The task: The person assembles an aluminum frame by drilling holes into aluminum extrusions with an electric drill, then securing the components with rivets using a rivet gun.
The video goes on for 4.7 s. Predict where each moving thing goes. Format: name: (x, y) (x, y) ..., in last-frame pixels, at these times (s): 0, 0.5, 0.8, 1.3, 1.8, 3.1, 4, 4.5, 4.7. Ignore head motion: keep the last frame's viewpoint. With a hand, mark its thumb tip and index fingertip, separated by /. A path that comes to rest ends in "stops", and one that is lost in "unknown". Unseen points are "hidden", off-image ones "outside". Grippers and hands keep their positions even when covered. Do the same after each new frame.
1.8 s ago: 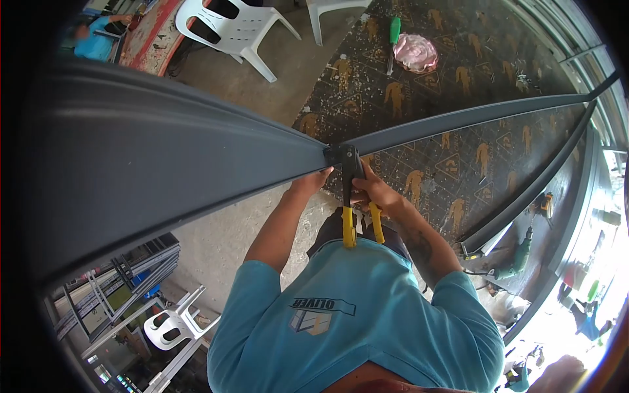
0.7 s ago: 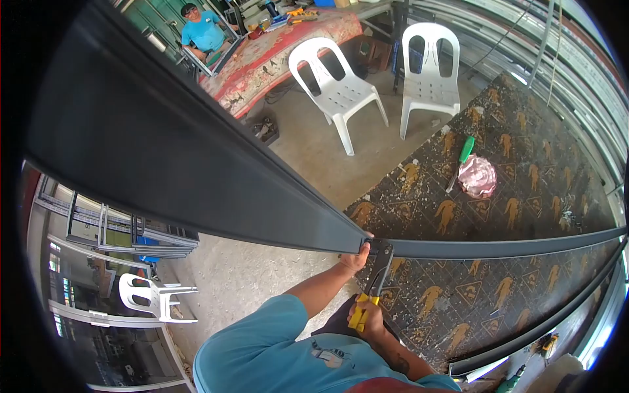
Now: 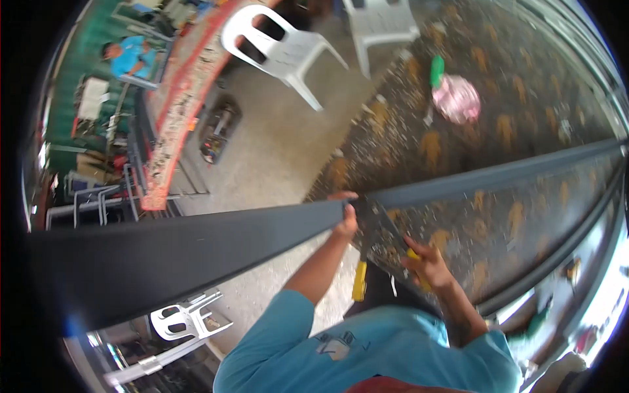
yellow-handled rivet gun: (383, 246) (378, 248) (376, 248) (388, 246) (368, 251) (417, 250) (449, 382) (459, 312) (461, 297)
three-sided dark gray aluminum frame: (486, 178) (484, 177) (489, 178) (478, 179) (471, 181) (484, 180) (512, 187) (532, 198) (530, 196)
left hand: (351, 204)/(349, 196) (352, 204)/(346, 194) (355, 204)/(347, 194) (355, 205)/(348, 195) (353, 204)/(346, 194) (352, 203)/(347, 191) (352, 224)/(349, 203) stops
right hand: (402, 264)/(406, 240) (383, 261)/(363, 264) (369, 270)/(369, 263) (402, 256)/(402, 239) (361, 269)/(360, 268) (403, 278)/(407, 270) (453, 391)/(462, 382) (432, 309)/(442, 304) (433, 296)/(440, 294)

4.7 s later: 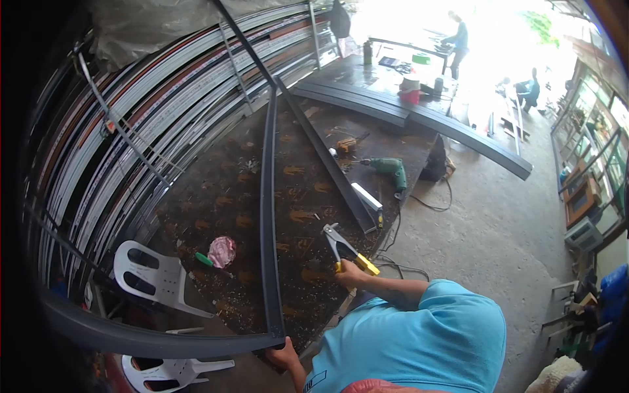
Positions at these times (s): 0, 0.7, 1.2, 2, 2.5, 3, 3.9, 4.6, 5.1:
yellow-handled rivet gun: (345, 252) (340, 236) (336, 238) stops
three-sided dark gray aluminum frame: (267, 211) (263, 215) (269, 204) (284, 191) (290, 184) (298, 174) (315, 182) (330, 234) (354, 290)
left hand: (288, 339)/(271, 339) (285, 339)/(250, 350) (233, 332)/(218, 340) (260, 343)/(244, 347) unknown
right hand: (335, 275)/(338, 269) (335, 258)/(337, 253) (332, 234)/(331, 228) (301, 228)/(301, 228) unknown

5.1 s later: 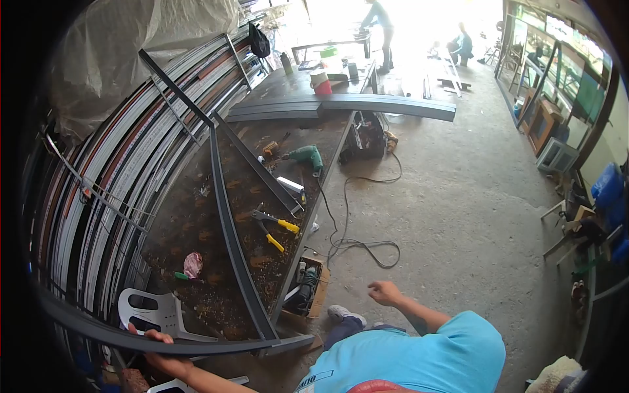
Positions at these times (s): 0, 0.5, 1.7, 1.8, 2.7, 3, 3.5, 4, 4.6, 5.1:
three-sided dark gray aluminum frame: (229, 231) (210, 277) (166, 378) (168, 381) (182, 329) (186, 321) (197, 329) (198, 340) (186, 359) outside
left hand: (143, 344)/(130, 325) (148, 388)/(134, 364) outside outside (252, 368)/(245, 369) (256, 373)/(253, 375) (267, 387)/(263, 387) outside outside outside
right hand: (370, 294)/(370, 287) (383, 322)/(383, 314) outside outside outside outside outside/(471, 390) outside unknown

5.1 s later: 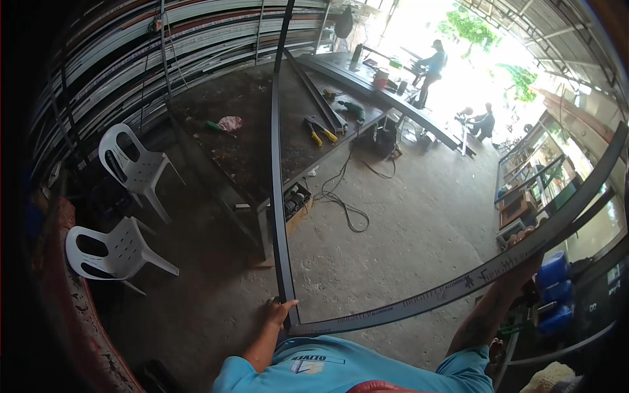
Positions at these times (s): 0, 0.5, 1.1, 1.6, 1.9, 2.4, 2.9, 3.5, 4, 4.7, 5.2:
three-sided dark gray aluminum frame: (276, 167) (283, 180) (286, 169) (291, 170) (287, 170) (292, 172) (292, 172) (288, 169) (283, 172) (292, 174) (286, 172)
left hand: (294, 302)/(292, 298) (303, 298)/(304, 300) (301, 290)/(302, 293) (299, 288)/(297, 291) (284, 285)/(280, 288) (273, 285)/(266, 287) (276, 284)/(269, 290) (268, 283)/(261, 290) (252, 310)/(254, 312) (256, 306)/(260, 314) (259, 306)/(262, 312)
right hand: (544, 240)/(542, 218) (549, 242)/(540, 233) (542, 239)/(533, 231) (522, 248)/(513, 242) (491, 266)/(484, 262) (464, 284)/(459, 277) (460, 284)/(452, 280) (439, 286)/(440, 287) (436, 287)/(437, 289) (438, 287)/(440, 290) (436, 283)/(447, 284)

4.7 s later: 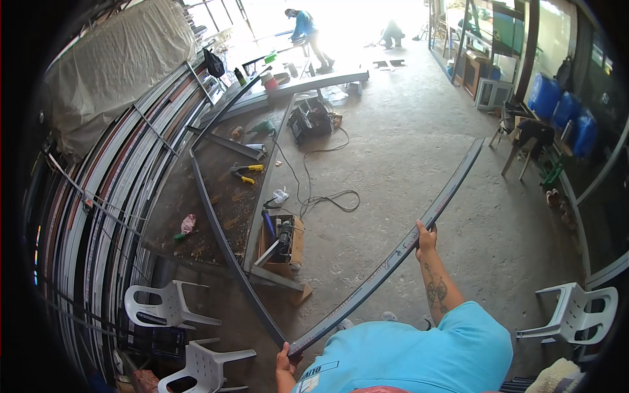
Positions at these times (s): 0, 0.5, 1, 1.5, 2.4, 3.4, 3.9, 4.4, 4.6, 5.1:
three-sided dark gray aluminum frame: (220, 240) (218, 241) (211, 245) (206, 243) (207, 244) (212, 244) (211, 243) (210, 245) stops
left hand: (285, 343)/(295, 346) (288, 340)/(296, 343) (284, 341)/(292, 344) (280, 339)/(288, 345) (283, 351)/(288, 352) (285, 358)/(280, 357) (281, 359)/(279, 358) (265, 344)/(265, 346) (255, 323)/(259, 324) (240, 293)/(246, 298)
right hand: (418, 222)/(427, 220) (409, 222)/(427, 211) (404, 219)/(418, 207) (401, 222)/(416, 212) (400, 226)/(419, 216) (400, 224)/(422, 215) (399, 224)/(420, 214) (398, 225)/(419, 217) (398, 224)/(419, 216) (399, 222)/(413, 216)

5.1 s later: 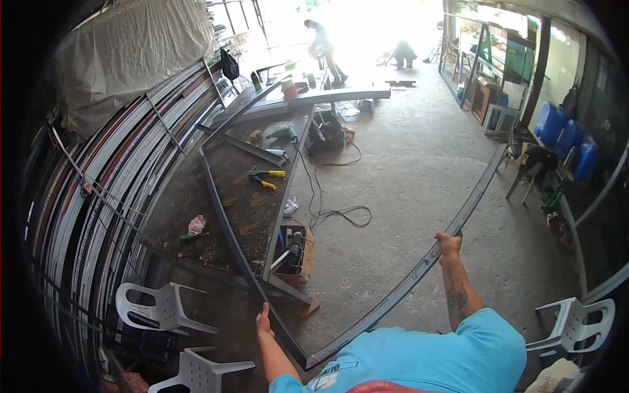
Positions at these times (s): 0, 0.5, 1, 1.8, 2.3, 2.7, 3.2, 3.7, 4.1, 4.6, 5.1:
three-sided dark gray aluminum frame: (233, 251) (216, 247) (212, 257) (199, 287) (187, 310) (173, 327) (160, 328) (136, 315) (145, 312) (130, 254) (138, 163)
left hand: (263, 304)/(267, 310) (250, 283)/(257, 289) (248, 294)/(251, 298) (235, 318)/(238, 320) (232, 341)/(234, 343) (221, 361)/(223, 364) (204, 359)/(202, 364) (143, 318)/(151, 345) (133, 297)/(162, 313) (131, 253)/(131, 280) (117, 132)/(112, 148)
right hand: (438, 234)/(449, 230) (430, 237)/(441, 232) (420, 238)/(422, 240) (415, 236)/(417, 239) (416, 238)/(417, 240) (408, 259)/(409, 261) (392, 280)/(393, 283) (369, 306)/(371, 308) (361, 314)/(364, 316) (350, 330)/(348, 333) (394, 316)/(384, 293)

